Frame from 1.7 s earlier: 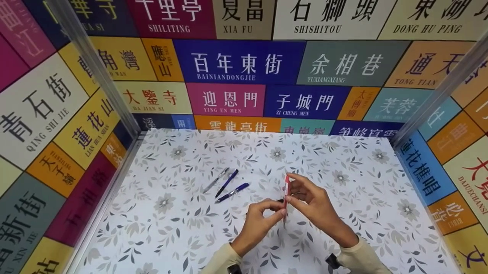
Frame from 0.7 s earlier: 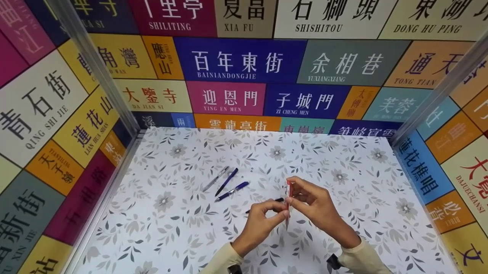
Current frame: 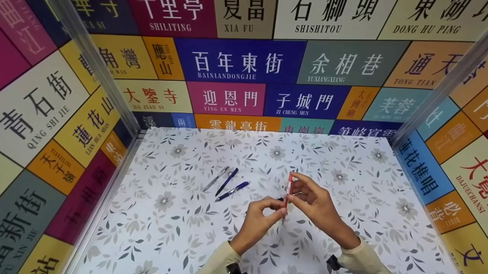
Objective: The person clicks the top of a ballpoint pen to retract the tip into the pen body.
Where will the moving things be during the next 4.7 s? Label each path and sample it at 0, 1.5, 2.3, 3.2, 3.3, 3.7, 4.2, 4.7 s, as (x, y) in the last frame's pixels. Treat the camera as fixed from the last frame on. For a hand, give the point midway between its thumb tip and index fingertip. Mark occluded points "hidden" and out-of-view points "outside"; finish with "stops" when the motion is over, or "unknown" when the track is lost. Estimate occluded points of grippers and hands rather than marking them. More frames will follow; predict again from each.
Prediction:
red ballpoint pen: (287, 198) (267, 194) (254, 194) (249, 196) stops
left hand: (292, 205) (270, 198) (257, 197) (250, 198) stops
right hand: (294, 182) (314, 185) (325, 191) (330, 193) (330, 193) (330, 193) (332, 195) (332, 199)

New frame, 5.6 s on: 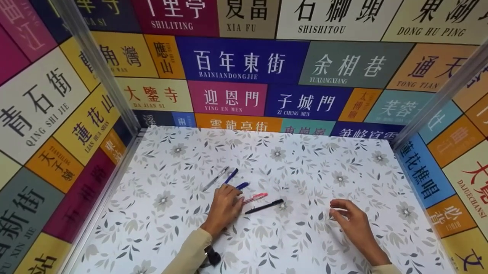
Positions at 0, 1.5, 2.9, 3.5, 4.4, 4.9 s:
blue and white ballpoint pen: (241, 186) (232, 192) (242, 194) (253, 201) (267, 206) (273, 207)
left hand: (247, 192) (236, 189) (247, 193) (257, 198) (271, 202) (278, 204)
right hand: (334, 202) (334, 203) (328, 203) (322, 205) (312, 202) (309, 197)

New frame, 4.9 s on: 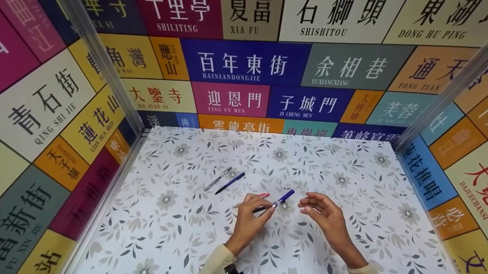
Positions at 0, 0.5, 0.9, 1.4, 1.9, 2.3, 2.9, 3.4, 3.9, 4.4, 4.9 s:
blue and white ballpoint pen: (275, 205) (280, 205) (282, 205) (285, 207) (287, 208) (287, 209) (289, 210) (291, 212) stops
left hand: (280, 203) (283, 203) (286, 204) (289, 208) (292, 211) stops
right hand: (311, 197) (305, 194) (303, 193) (304, 192) (304, 191) (301, 192) (299, 193) (299, 194) (296, 194) stops

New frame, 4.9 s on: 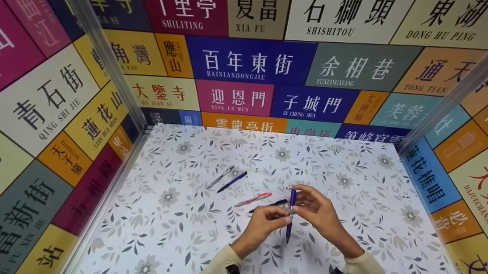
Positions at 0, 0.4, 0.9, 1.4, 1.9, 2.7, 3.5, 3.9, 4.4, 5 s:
blue and white ballpoint pen: (291, 214) (290, 214) (292, 215) (293, 216) (293, 218) (286, 212) (268, 199) (258, 196) (249, 194) (240, 194)
left hand: (295, 214) (295, 214) (295, 215) (296, 216) (297, 219) (290, 212) (273, 199) (264, 196) (254, 194) (246, 193)
right hand: (297, 194) (296, 195) (298, 195) (298, 196) (298, 199) (302, 194) (313, 199) (316, 201) (320, 201) (325, 200)

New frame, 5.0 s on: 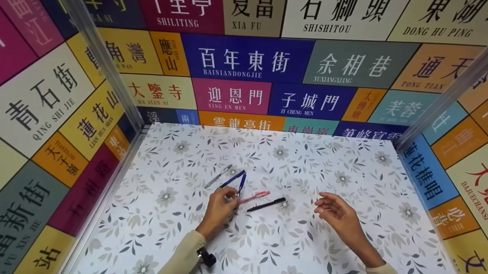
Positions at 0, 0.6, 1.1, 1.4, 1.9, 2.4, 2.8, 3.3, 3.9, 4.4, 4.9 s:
blue and white ballpoint pen: (238, 193) (233, 194) (229, 196) (226, 195) (226, 196) (232, 193) stops
left hand: (244, 192) (239, 194) (235, 196) (233, 197) (234, 197) (231, 191) (229, 185) (226, 177) (224, 175) stops
right hand: (322, 198) (325, 199) (324, 199) (323, 199) (323, 200) (323, 200) (323, 200) (325, 201) (334, 200) (337, 200) (338, 202)

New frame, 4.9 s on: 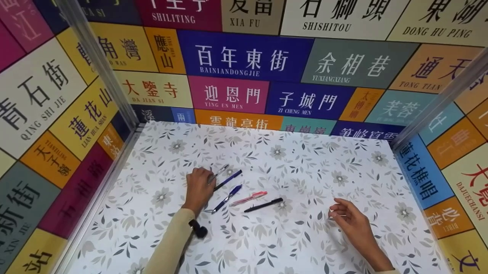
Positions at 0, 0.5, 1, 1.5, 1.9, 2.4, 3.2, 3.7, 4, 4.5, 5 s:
clear gray ballpoint pen: (216, 175) (214, 177) (220, 177) (230, 180) (237, 184) (246, 188) (256, 192) (264, 198) (268, 203) (275, 208) (280, 209)
left hand: (220, 173) (219, 174) (224, 176) (234, 179) (241, 183) (250, 186) (259, 193) (267, 198) (272, 203) (278, 207) (283, 209)
right hand: (336, 202) (335, 203) (333, 202) (333, 201) (331, 201) (326, 202) (318, 201) (314, 199) (311, 199) (307, 200) (301, 200)

